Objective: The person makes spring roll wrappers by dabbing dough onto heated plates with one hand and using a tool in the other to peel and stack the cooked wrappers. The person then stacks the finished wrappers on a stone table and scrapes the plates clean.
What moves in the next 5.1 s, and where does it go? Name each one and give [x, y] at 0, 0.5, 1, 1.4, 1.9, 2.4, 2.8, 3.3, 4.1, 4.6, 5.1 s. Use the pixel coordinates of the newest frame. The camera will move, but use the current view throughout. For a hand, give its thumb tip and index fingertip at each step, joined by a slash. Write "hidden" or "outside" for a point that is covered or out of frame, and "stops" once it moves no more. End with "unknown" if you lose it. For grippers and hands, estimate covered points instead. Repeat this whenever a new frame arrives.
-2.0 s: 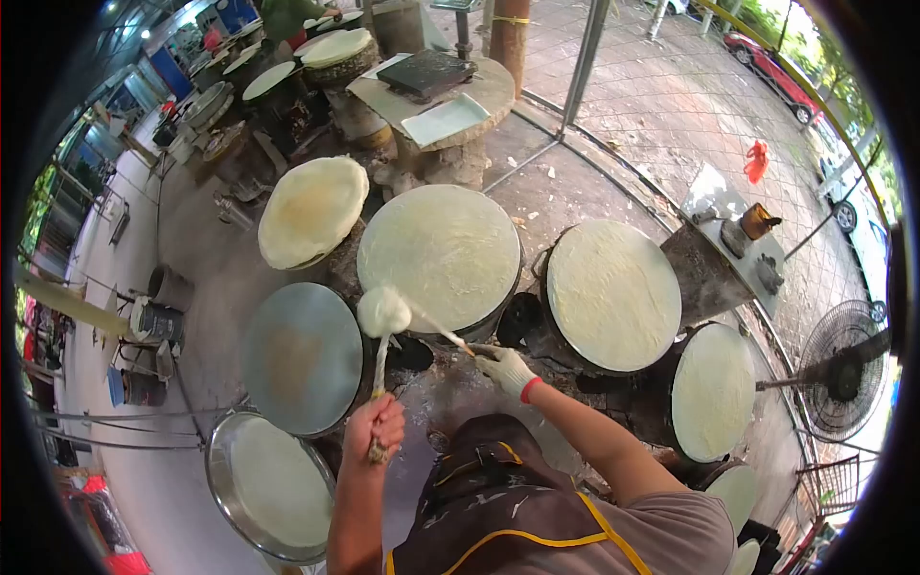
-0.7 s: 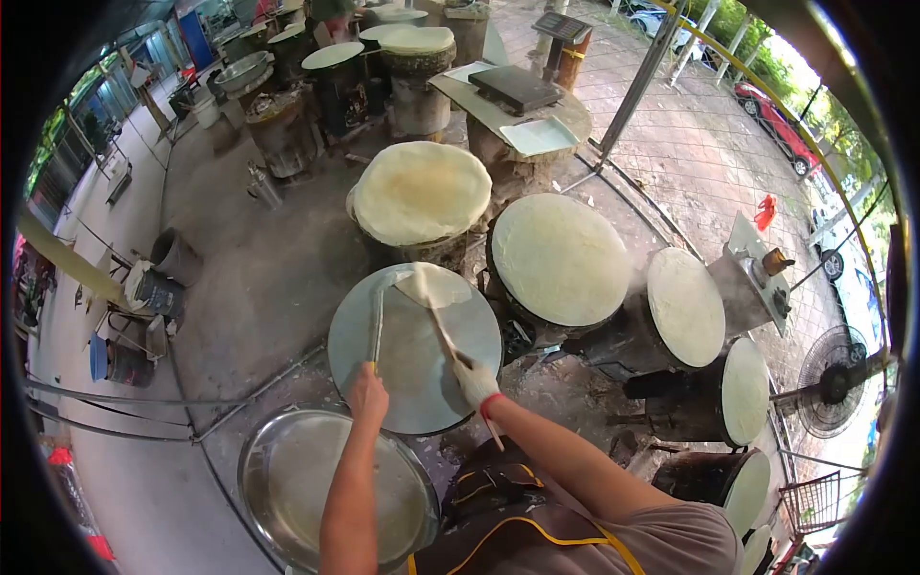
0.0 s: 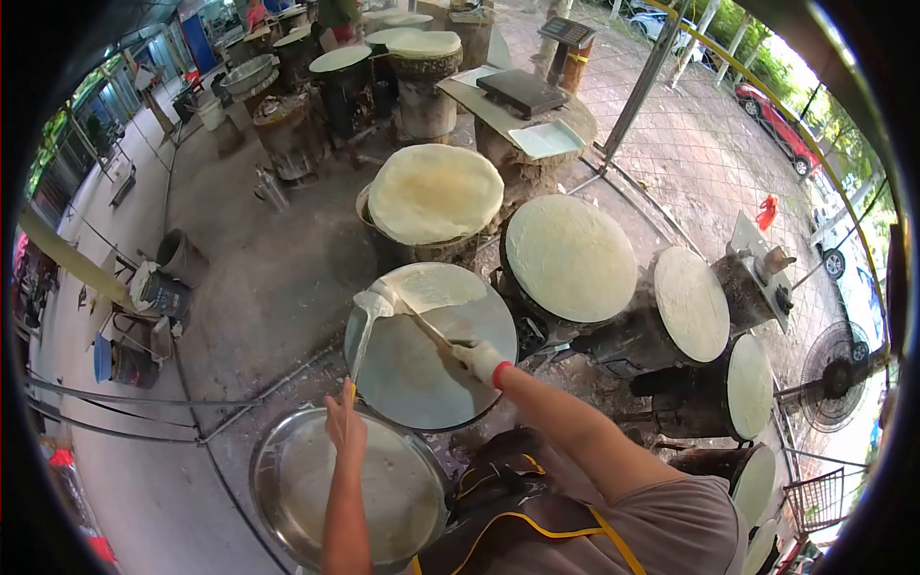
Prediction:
metal ladle with yellow handle: [361, 349] [355, 383] [351, 413] [345, 459] [380, 515] [415, 529] [419, 539] [374, 566] outside [418, 559] [495, 507]
long spatula with wooden handle: [447, 344] [460, 322] [441, 348] [454, 344] [449, 322] [462, 320] [499, 351] [428, 455] [472, 439] [509, 413] [537, 381]
left hand: [349, 417]/[345, 380] [350, 453]/[341, 419] [378, 477]/[359, 458] [404, 489]/[399, 488] [432, 525]/[426, 523] [464, 534]/[458, 533] [458, 548]/[453, 545] outside outside outside [527, 538]/[523, 531]
right hand: [457, 348]/[456, 346] [471, 336]/[470, 332] [454, 350]/[450, 349] [467, 333]/[459, 337] [453, 314]/[451, 321] [468, 316]/[465, 319] [503, 350]/[501, 355] [434, 465]/[429, 459] [473, 458]/[473, 452] [513, 437]/[508, 432] [550, 394]/[547, 391]

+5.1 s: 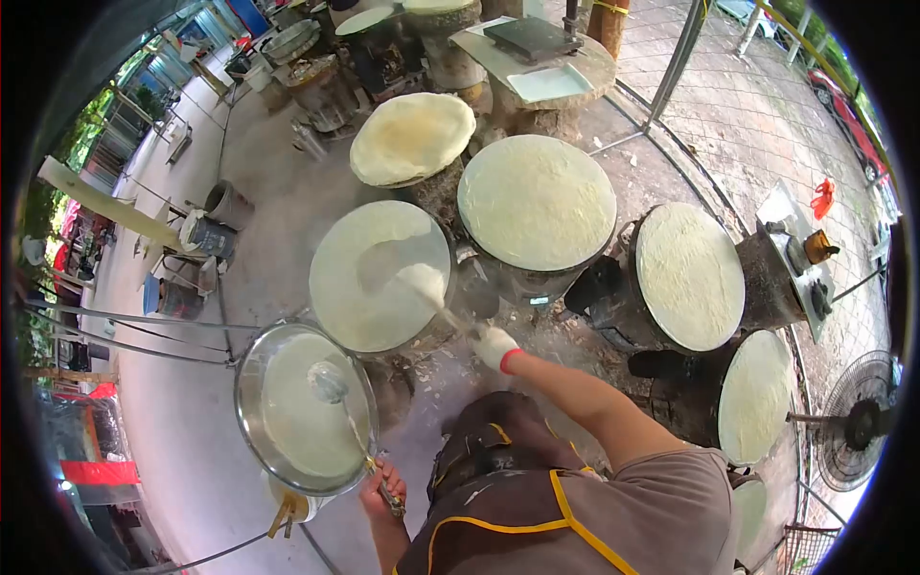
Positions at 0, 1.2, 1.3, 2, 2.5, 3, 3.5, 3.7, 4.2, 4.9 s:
metal ladle with yellow handle: [354, 427] [322, 410] [322, 405] [366, 401] [352, 354] [330, 372] [484, 438] [597, 487] [667, 565] [672, 539]
long spatula with wooden handle: [457, 323] [447, 294] [429, 303] [417, 282] [449, 324] [404, 363] [638, 507] outside outside outside
round thin spring roll wrapper: [749, 513] [749, 513] [749, 513] [749, 513] [749, 513] [749, 513] [749, 513] [749, 513] [721, 537] [727, 545]
left hand: [374, 470]/[377, 463] [335, 451]/[339, 445] [335, 447]/[338, 440] [378, 435]/[382, 439] [381, 381]/[378, 389] [339, 411]/[337, 419] [462, 459]/[449, 467] [558, 503]/[544, 512] outside [655, 545]/[651, 549]
right hand: [467, 339]/[471, 337] [437, 307]/[441, 297] [433, 314]/[437, 305] [422, 289]/[423, 285] [449, 335]/[448, 330] [422, 377]/[421, 364] [620, 514]/[622, 507] [659, 574]/[656, 571] outside outside

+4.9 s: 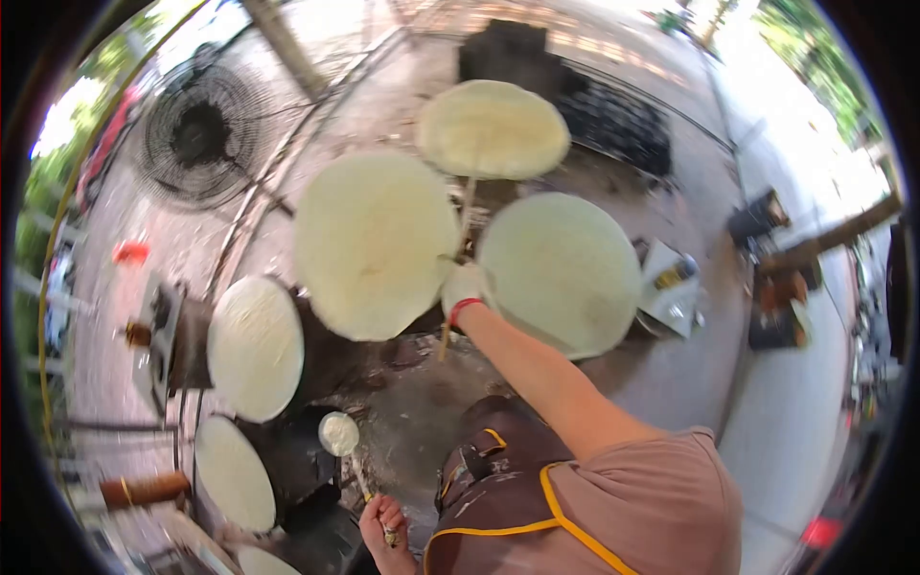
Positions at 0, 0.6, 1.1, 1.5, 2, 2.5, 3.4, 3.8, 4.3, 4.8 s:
metal ladle with yellow handle: [359, 476] [410, 435] [402, 448] [387, 456] [398, 436] [401, 493] outside outside outside outside
long spatula with wooden handle: [461, 252] [637, 290] [642, 256] [617, 139] [488, 107] [458, 196] outside outside outside [590, 476]
round thin spring roll wrapper: [375, 244] [560, 277] [553, 275] [523, 213] [494, 79] [493, 130] stops
left hand: [374, 497]/[377, 505] [409, 463]/[410, 474] [407, 473]/[406, 482] [400, 478]/[400, 487] [422, 460]/[429, 477] [438, 508]/[444, 516] outside outside outside outside
right hand: [445, 260]/[449, 259] [629, 307]/[635, 309] [626, 272]/[630, 272] [600, 168]/[596, 161] [515, 105]/[511, 104] [473, 209]/[474, 197] outside outside outside [606, 473]/[588, 469]

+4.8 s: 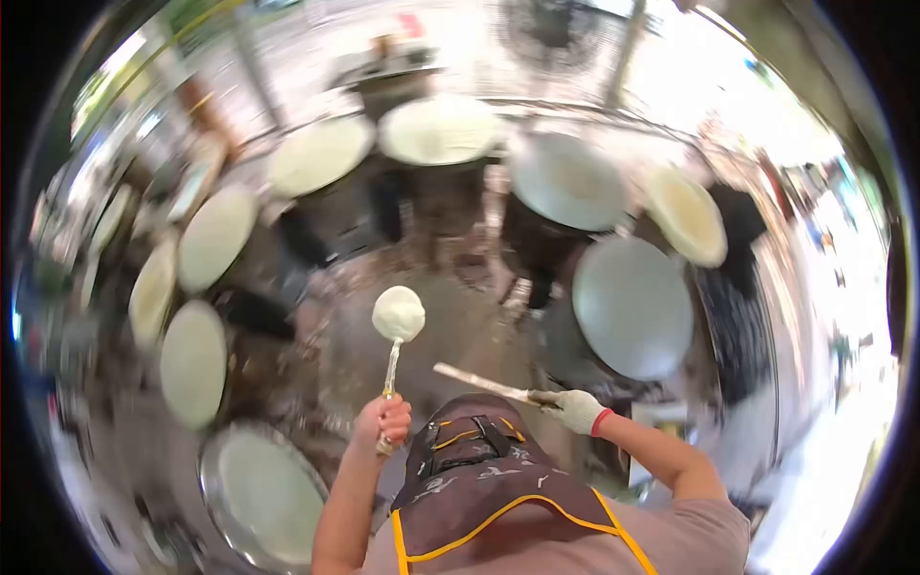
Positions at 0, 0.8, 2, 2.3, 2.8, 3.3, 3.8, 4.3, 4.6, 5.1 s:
metal ladle with yellow handle: [392, 367] [658, 326] [628, 249] [605, 238] [596, 219] [577, 237] [565, 309] [568, 318] [567, 311] [530, 227]
long spatula with wooden handle: [525, 397] [658, 386] [643, 315] [642, 320] [646, 309] [668, 311] [655, 317] [643, 341] [628, 350] [570, 308]
left hand: [394, 397]/[384, 407] [634, 341]/[633, 335] [582, 239]/[601, 233] [562, 235]/[577, 226] [573, 248]/[574, 245] [562, 278]/[561, 274] [535, 347]/[536, 336] [534, 356]/[537, 340] [528, 343]/[533, 328] [486, 271]/[490, 267]
right hand: [538, 405]/[529, 392] [650, 392]/[656, 389] [639, 318]/[638, 315] [642, 325]/[641, 324] [647, 319]/[639, 318] [669, 311]/[662, 312] [663, 321]/[654, 322] [650, 347]/[644, 347] [635, 362]/[628, 361] [561, 315]/[559, 314]

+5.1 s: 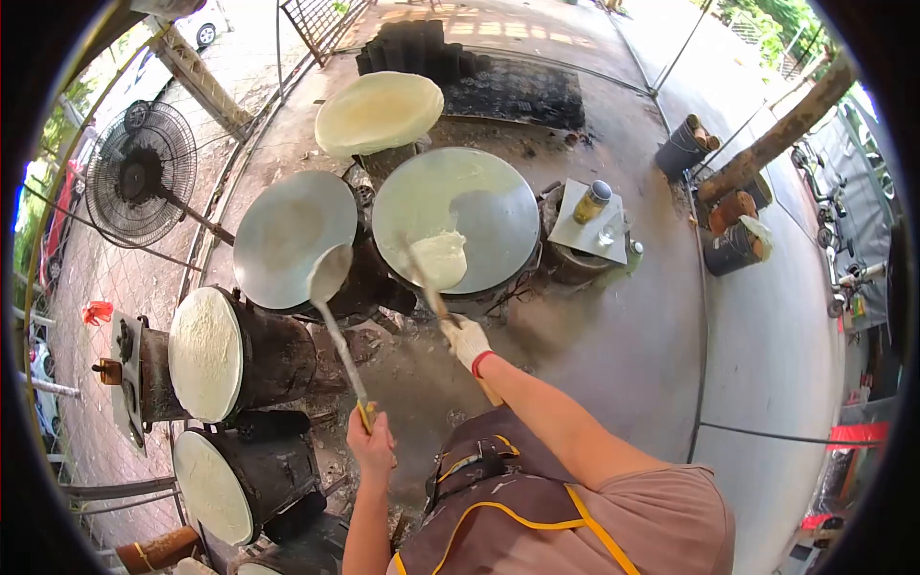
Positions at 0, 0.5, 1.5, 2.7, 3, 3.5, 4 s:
metal ladle with yellow handle: [339, 342] [326, 429] [495, 343] [483, 312] [495, 320] [478, 279] [489, 261]
long spatula with wooden handle: [438, 306] [463, 305] [544, 250] [521, 232] [528, 223] [554, 241] [541, 247]
left hand: [380, 414]/[375, 405] [368, 477]/[363, 469] [533, 394]/[528, 386] [504, 363]/[502, 359] [515, 359]/[515, 360] [509, 310]/[507, 313] [514, 304]/[517, 316]
right hand: [444, 322]/[441, 320] [457, 320]/[449, 325] [548, 260]/[546, 260] [525, 239]/[517, 236] [534, 225]/[526, 227] [566, 259]/[556, 262] [549, 254]/[540, 248]

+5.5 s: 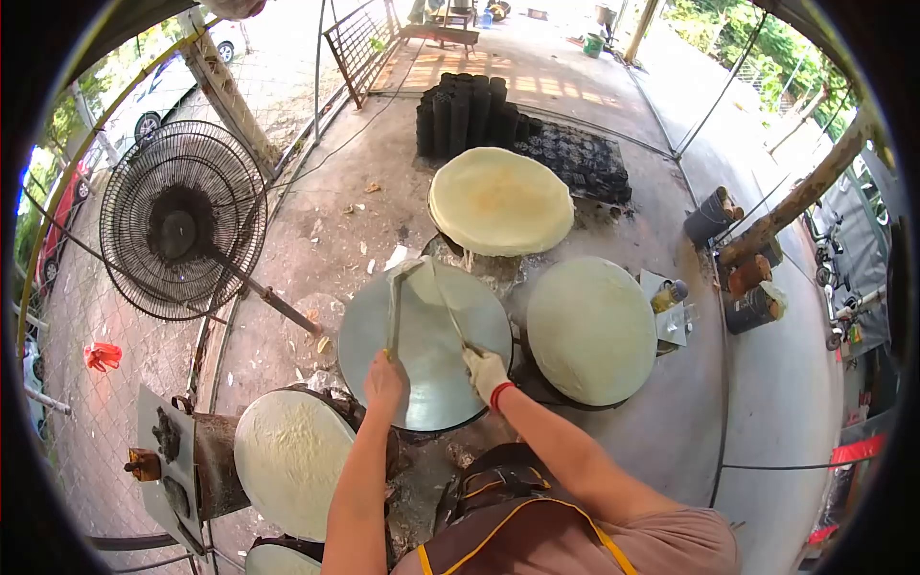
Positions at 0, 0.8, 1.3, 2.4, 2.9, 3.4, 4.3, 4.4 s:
metal ladle with yellow handle: [395, 316] [356, 367] [342, 398] [369, 507] [409, 520] [393, 557] outside outside
long spatula with wooden handle: [463, 338] [474, 339] [431, 349] [436, 328] [479, 356] [513, 401] [432, 446] [453, 451]
left hand: [392, 366]/[385, 359] [343, 428]/[337, 403] [359, 455]/[345, 438] [422, 527]/[413, 519] [462, 540]/[452, 531] outside/[431, 573] outside outside
right hand: [471, 353]/[469, 350] [465, 350]/[465, 345] [439, 355]/[438, 358] [440, 330]/[450, 335] [489, 352]/[489, 356] [521, 416]/[511, 417] [435, 460]/[435, 459] [454, 460]/[456, 458]

